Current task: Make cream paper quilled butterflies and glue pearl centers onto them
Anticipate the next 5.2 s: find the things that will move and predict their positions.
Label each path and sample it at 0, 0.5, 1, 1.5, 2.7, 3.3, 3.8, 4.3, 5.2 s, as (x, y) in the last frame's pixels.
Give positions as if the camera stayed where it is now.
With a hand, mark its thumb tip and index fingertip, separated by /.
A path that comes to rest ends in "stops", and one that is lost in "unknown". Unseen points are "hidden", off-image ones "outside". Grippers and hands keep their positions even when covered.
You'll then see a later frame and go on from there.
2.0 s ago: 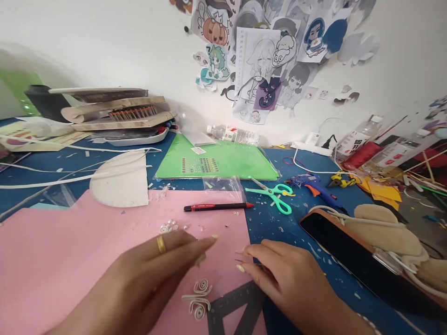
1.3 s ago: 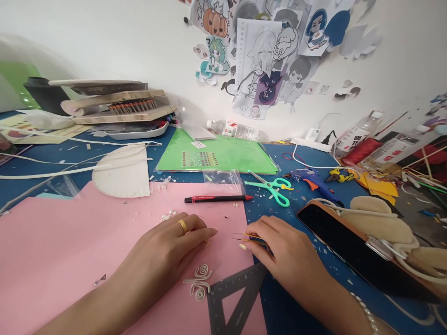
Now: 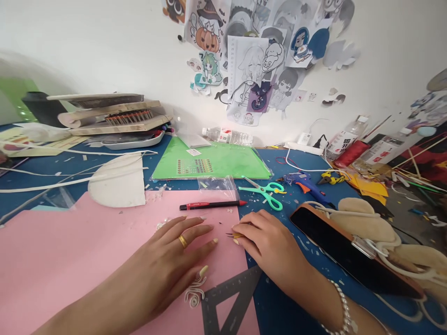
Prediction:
yellow tweezers: (239, 236) (238, 238) (238, 238) (240, 239) (240, 238) (257, 233) stops
blue hot glue gun: (304, 183) (304, 183) (304, 183) (304, 183) (304, 183) (304, 183) (304, 183) (304, 182) (301, 147)
left hand: (199, 260)/(219, 246) (195, 246)/(204, 253) (190, 242)/(209, 242) (141, 203)/(150, 188) (144, 222)/(150, 226) (120, 196)/(121, 199) (151, 230)/(163, 224) (150, 227)/(166, 220) (152, 228)/(163, 218)
right hand: (239, 235)/(232, 235) (240, 235)/(231, 234) (240, 236)/(232, 235) (242, 240)/(232, 237) (240, 238)/(233, 239) (272, 216)/(261, 217) (334, 187)/(331, 187) (312, 191)/(318, 190) (303, 158)/(307, 156)

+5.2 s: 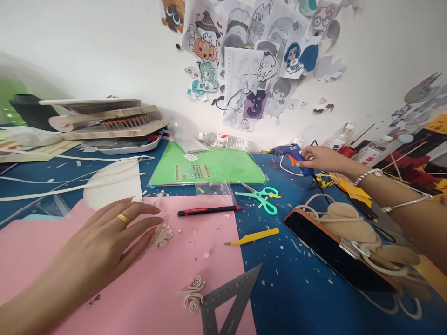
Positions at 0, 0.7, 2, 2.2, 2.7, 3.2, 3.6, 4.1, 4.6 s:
blue hot glue gun: (294, 154) (266, 128) (265, 136) (265, 136) (261, 139) (257, 152) (243, 192) (249, 184) (252, 208)
cream quilled paper butterfly: (193, 293) (193, 293) (193, 293) (193, 293) (193, 293) (193, 293) (195, 293) (193, 275) (191, 279)
left hand: (151, 236)/(161, 225) (169, 263)/(184, 248) (183, 301)/(197, 267) (180, 300)/(197, 267) (182, 294)/(198, 266) (191, 312)/(201, 285) (195, 295)/(200, 293) (192, 281)/(202, 271) (188, 282)/(195, 273)
right hand: (296, 164)/(299, 162) (276, 145)/(278, 133) (269, 145)/(272, 139) (268, 146)/(271, 139) (272, 151)/(270, 140) (266, 170)/(267, 160) (261, 205)/(257, 196) (259, 197)/(258, 189) (249, 215)/(261, 209)

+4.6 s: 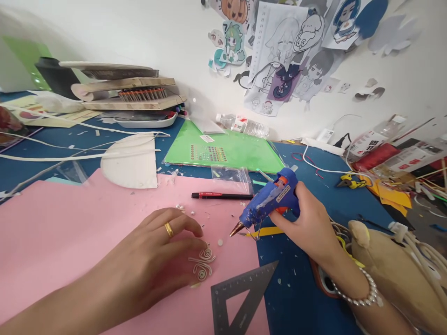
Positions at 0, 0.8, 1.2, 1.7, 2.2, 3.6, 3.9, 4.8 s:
blue hot glue gun: (272, 198) (257, 211) (254, 214) (253, 215) (253, 214) (252, 215) (252, 215) (256, 217)
cream quilled paper butterfly: (203, 263) (209, 255) stops
left hand: (200, 265)/(208, 257) (213, 260)/(215, 250) (212, 257)/(212, 254) (214, 256)/(212, 253) (212, 256)/(212, 251) (214, 260)/(213, 252) (213, 256)/(214, 250) (211, 256)/(213, 251)
right hand: (270, 206)/(284, 201) (268, 215)/(270, 204) (265, 216)/(267, 204) (268, 217)/(265, 204) (268, 217)/(264, 203) (269, 214)/(266, 203) stops

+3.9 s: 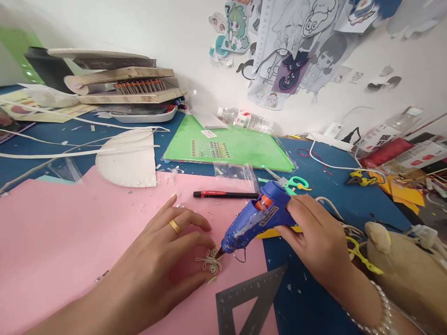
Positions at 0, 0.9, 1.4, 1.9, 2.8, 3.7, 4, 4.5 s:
yellow tweezers: (270, 233) (270, 233) (270, 233) (270, 233) (270, 233) (259, 224) (260, 230) (256, 245)
blue hot glue gun: (259, 216) (264, 218) (273, 213) (288, 193) (281, 155) (280, 161) stops
cream quilled paper butterfly: (211, 261) (212, 262) (212, 261) (210, 263) (206, 272) (206, 266) stops
left hand: (217, 261)/(218, 254) (215, 261)/(216, 255) (214, 261)/(215, 255) (211, 260)/(212, 256) (206, 274)/(208, 267) (207, 267)/(208, 258) stops
right hand: (277, 215)/(274, 202) (278, 218)/(276, 205) (286, 215)/(289, 206) (291, 201)/(305, 203) (280, 163)/(290, 163) (274, 225)/(278, 227) (275, 236)/(257, 224) (271, 247)/(266, 247)

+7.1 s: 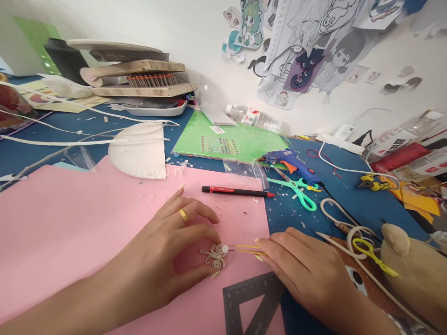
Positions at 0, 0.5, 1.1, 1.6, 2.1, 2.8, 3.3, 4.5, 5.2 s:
yellow tweezers: (249, 248) (247, 248) (244, 249) (248, 247) (253, 245) (247, 255) stops
right hand: (272, 254)/(258, 247) (281, 257)/(259, 245) (282, 268)/(257, 250) (280, 254)/(260, 243) (276, 250)/(263, 251) (269, 255)/(258, 260) (271, 254)/(256, 261) (267, 254)/(263, 271) (269, 257)/(252, 258)

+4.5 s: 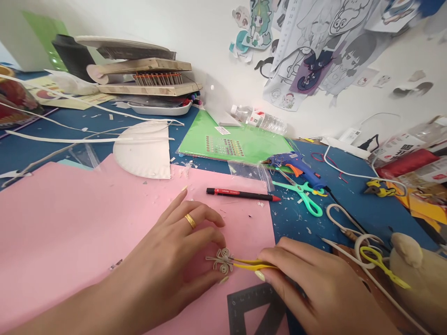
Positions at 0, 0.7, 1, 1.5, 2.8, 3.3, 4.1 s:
right hand: (275, 262)/(269, 278) (278, 264)/(259, 264) (283, 275)/(262, 258) (291, 276)/(264, 259) (288, 274)/(261, 264) (290, 279)/(262, 265) (281, 266)/(263, 260)

